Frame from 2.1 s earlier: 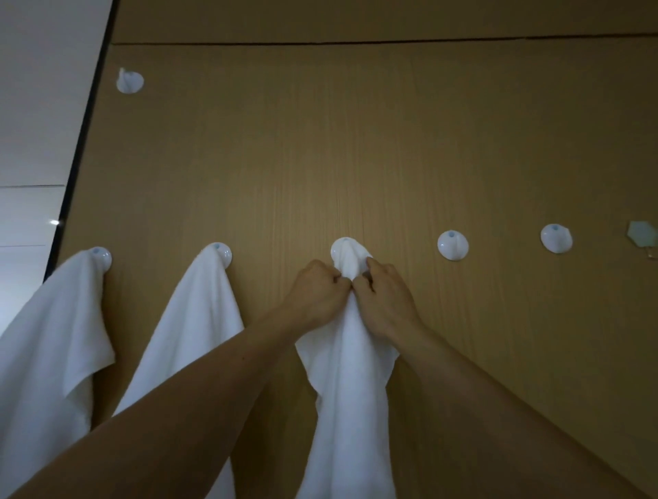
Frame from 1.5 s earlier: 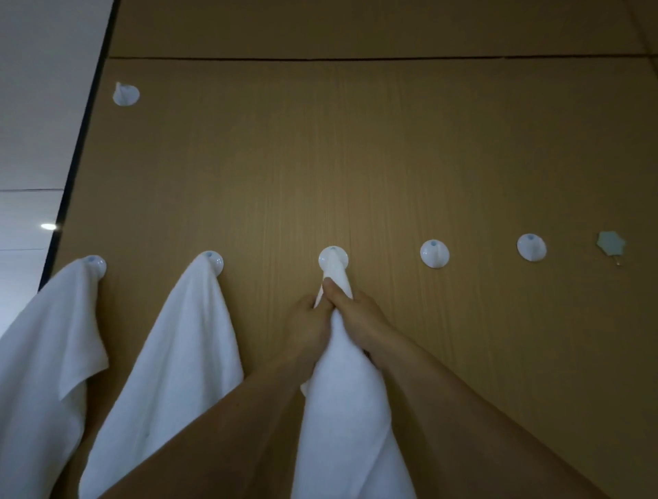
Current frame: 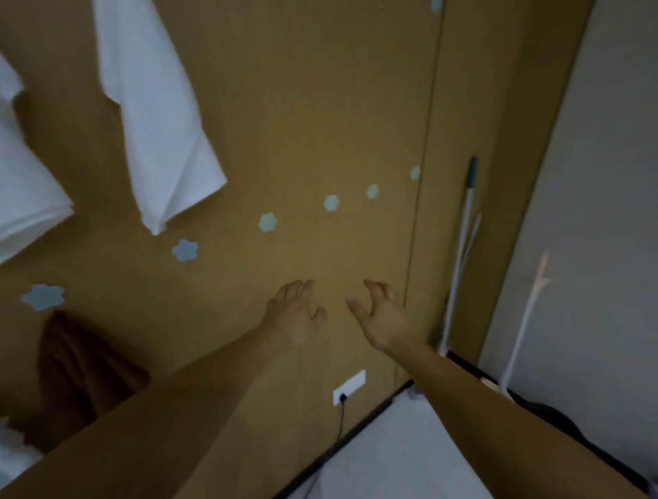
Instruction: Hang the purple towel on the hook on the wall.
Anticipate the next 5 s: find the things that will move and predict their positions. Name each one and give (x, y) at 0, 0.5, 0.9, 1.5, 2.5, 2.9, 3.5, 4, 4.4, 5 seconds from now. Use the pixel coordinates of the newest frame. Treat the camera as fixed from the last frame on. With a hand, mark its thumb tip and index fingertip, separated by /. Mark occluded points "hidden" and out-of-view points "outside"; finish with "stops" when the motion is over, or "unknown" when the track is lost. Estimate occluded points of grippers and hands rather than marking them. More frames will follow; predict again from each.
left hand: (324, 304)/(308, 277) outside/(587, 486) outside outside outside outside outside outside outside outside
right hand: (351, 297)/(367, 279) outside outside outside outside outside outside outside outside outside

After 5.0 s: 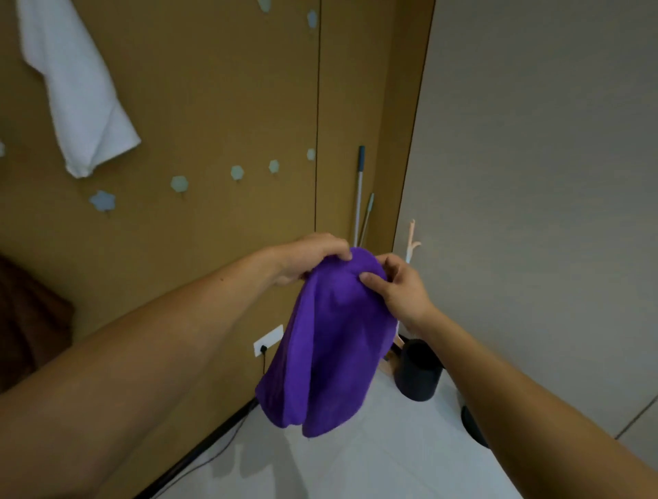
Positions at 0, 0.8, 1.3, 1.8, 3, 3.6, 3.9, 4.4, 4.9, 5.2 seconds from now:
purple towel: (329, 340) (250, 329) (201, 347) (182, 313) (220, 319) (200, 327) (195, 323) (213, 320) (180, 300) (156, 302)
left hand: (351, 261)/(351, 260) (205, 271)/(197, 278) (125, 259)/(127, 256) (98, 255)/(98, 250) (106, 263)/(104, 263) (104, 281)/(106, 281) (114, 291)/(111, 289) (123, 292)/(102, 301) (87, 255)/(89, 259) (71, 245)/(68, 235)
right hand: (359, 277)/(364, 271) (312, 303)/(329, 324) (295, 312)/(306, 318) (277, 285)/(278, 281) (280, 260)/(283, 258) (267, 257)/(267, 252) (260, 267)/(263, 259) (263, 255)/(274, 250) (200, 251)/(197, 242) (164, 234)/(172, 238)

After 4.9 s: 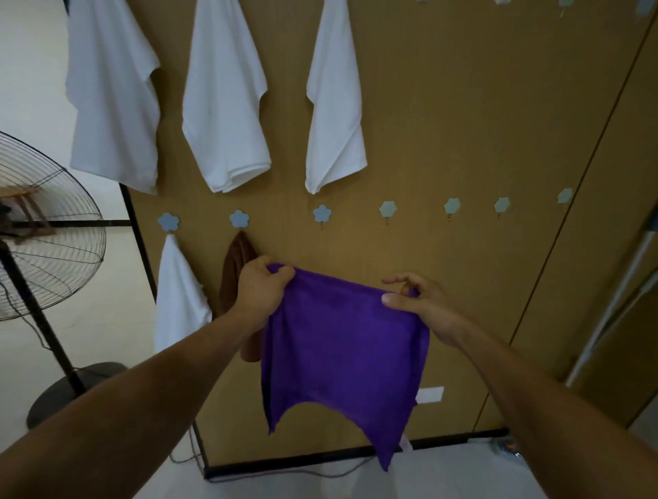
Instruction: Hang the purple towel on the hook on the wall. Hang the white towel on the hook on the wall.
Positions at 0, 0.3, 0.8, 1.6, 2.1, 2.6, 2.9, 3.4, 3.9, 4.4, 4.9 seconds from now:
purple towel: (344, 350) (314, 323) (304, 260) (325, 257) (324, 253) (324, 261) (325, 269) (319, 272) stops
left hand: (287, 269)/(286, 275) (283, 252)/(284, 244) (304, 228)/(305, 236) (319, 241)/(312, 249) (321, 252)/(326, 239) (308, 269)/(318, 263) (312, 272)/(318, 267) (314, 317)/(298, 305) (410, 412)/(406, 399) outside outside
right hand: (382, 299)/(383, 286) (355, 264)/(361, 270) (345, 232)/(346, 235) (330, 242)/(343, 237) (325, 252)/(325, 230) (336, 272)/(329, 266) (335, 274)/(332, 281) (351, 297)/(366, 289) (455, 436)/(468, 442) outside outside

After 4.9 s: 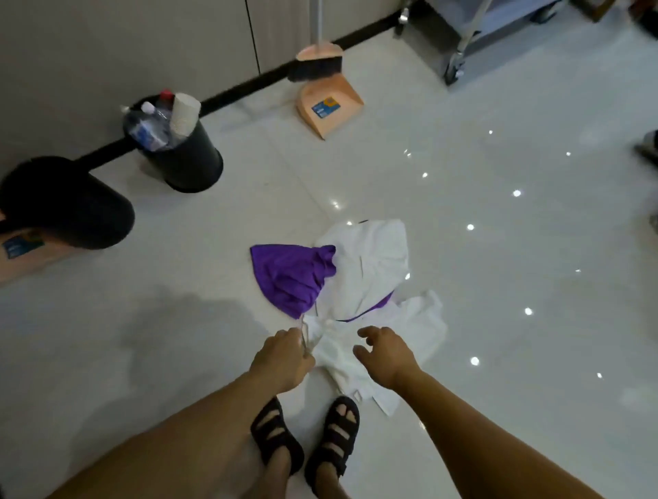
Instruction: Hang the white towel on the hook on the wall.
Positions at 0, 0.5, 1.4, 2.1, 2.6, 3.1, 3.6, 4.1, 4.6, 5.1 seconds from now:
white towel: (375, 337) (375, 337) (289, 242) hidden hidden hidden hidden hidden hidden hidden
left hand: (312, 354)/(298, 337) (301, 355)/(292, 344) (281, 217)/(260, 211) unknown
right hand: (354, 347)/(360, 333) (326, 355)/(319, 333) (302, 198)/(311, 158) unknown

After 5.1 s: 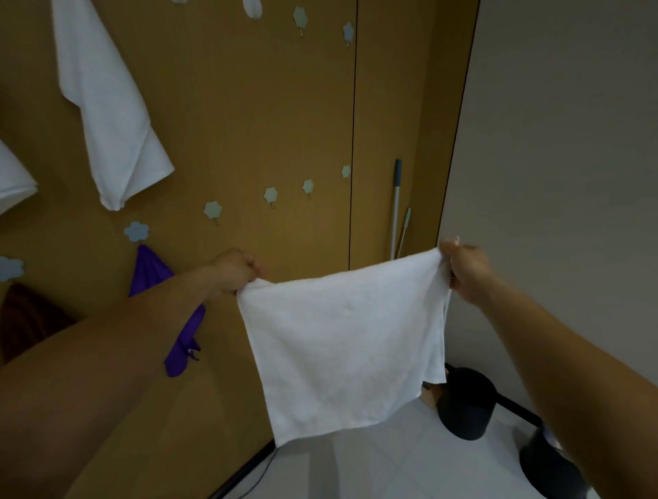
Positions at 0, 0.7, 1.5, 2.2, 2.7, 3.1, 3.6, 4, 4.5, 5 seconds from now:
white towel: (344, 345) (339, 348) (332, 329) (290, 242) (242, 184) (208, 108) (197, 84) (195, 84) (201, 93) (204, 103)
left hand: (254, 280)/(265, 278) (246, 271)/(250, 263) (270, 287)/(273, 269) (206, 145)/(212, 161) (220, 113)/(197, 105) outside/(161, 3) outside (161, 1)/outside (187, 21)/(176, 23) (170, 24)/(177, 36)
right hand: (439, 243)/(451, 249) (426, 263)/(433, 269) (392, 267)/(396, 255) (324, 150)/(326, 151) (255, 100)/(264, 112) (223, 5)/(228, 17) outside outside (189, 22)/(192, 23) (191, 23)/(195, 28)

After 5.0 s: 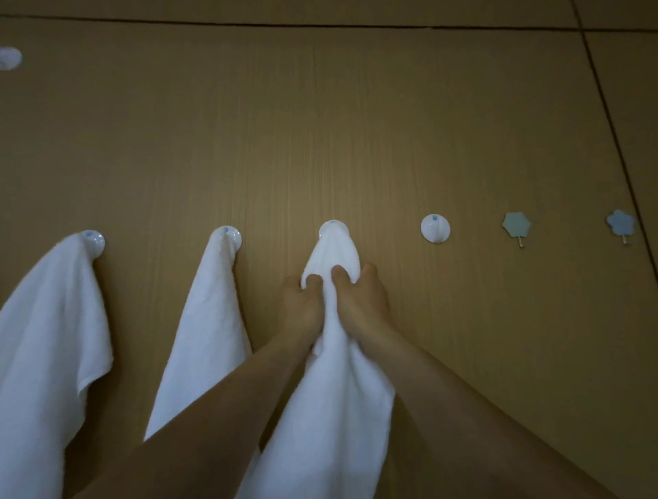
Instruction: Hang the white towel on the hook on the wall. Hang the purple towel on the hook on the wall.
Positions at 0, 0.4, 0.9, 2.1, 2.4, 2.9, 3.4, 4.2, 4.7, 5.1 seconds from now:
white towel: (334, 376) (339, 367) (335, 426) stops
left hand: (310, 273)/(318, 284) (322, 345)/(315, 350) outside unknown
right hand: (337, 267)/(348, 269) (344, 340)/(378, 317) outside unknown

